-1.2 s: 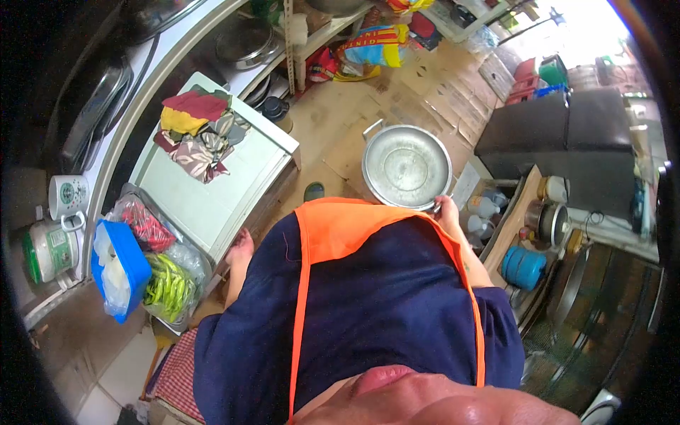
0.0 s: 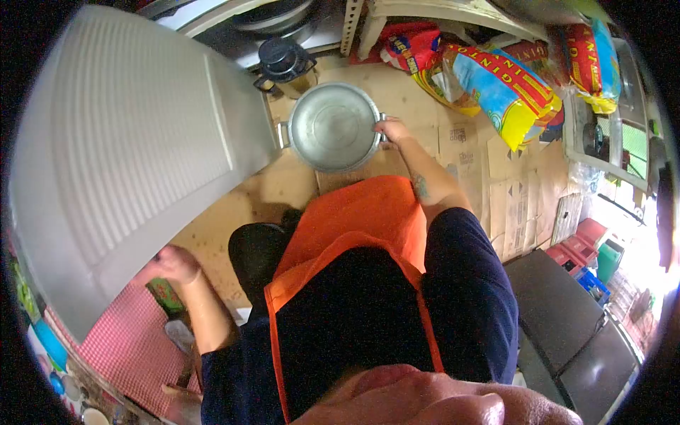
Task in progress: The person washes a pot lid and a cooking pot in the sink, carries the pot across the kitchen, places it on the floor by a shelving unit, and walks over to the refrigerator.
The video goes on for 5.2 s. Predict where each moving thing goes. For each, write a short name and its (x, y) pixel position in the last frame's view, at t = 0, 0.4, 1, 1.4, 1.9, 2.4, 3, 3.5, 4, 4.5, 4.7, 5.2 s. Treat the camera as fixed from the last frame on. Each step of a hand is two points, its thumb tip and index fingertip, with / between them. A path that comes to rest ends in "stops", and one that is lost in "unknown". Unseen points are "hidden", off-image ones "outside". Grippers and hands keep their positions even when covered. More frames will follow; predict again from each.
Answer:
aluminum cooking pot with two handles: (333, 126) (340, 115) (343, 112) (343, 112) (343, 112) (343, 112) (343, 112) (343, 112) (343, 112) (343, 112) hidden hidden
red printed plastic sack: (410, 48) (410, 48) (433, 63) (445, 49) (394, 23) (419, 32) (419, 32) (419, 32) hidden hidden hidden hidden
left hand: (140, 268)/(129, 246) (125, 251)/(119, 221) (171, 178)/(129, 178) (171, 181)/(128, 185) (173, 203)/(130, 213) (183, 216)/(140, 228) (194, 212)/(156, 231) (239, 240)/(226, 212) (323, 232)/(317, 194) (448, 163)/(437, 138) (505, 144)/(493, 125) (565, 161)/(559, 148)
right hand: (375, 127)/(376, 128) (380, 92)/(381, 87) (430, 56)/(432, 54) (441, 52)/(445, 49) outside (392, 60)/(390, 62) (374, 119)/(377, 112) (464, 227)/(460, 218) (441, 381)/(441, 374) (541, 303)/(536, 300) (545, 304)/(540, 301) (509, 343)/(505, 341)

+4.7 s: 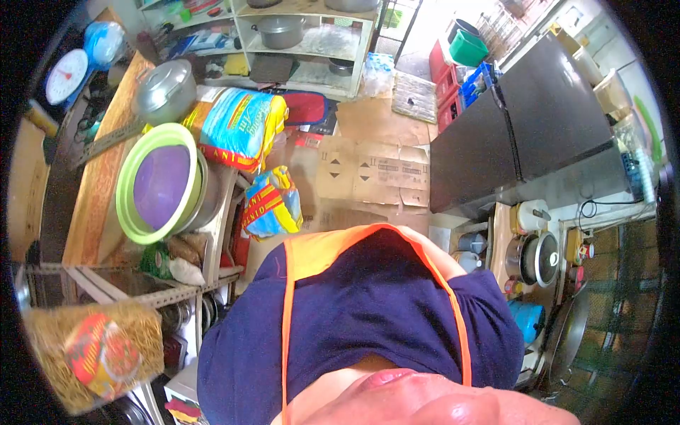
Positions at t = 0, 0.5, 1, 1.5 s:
left hand: (277, 262)/(272, 258) (305, 194)/(299, 192) (347, 163)/(342, 162) (342, 149)/(335, 149)
right hand: (389, 240)/(390, 240) (441, 251)/(442, 252) (456, 226)/(457, 226) (506, 121)/(508, 116)

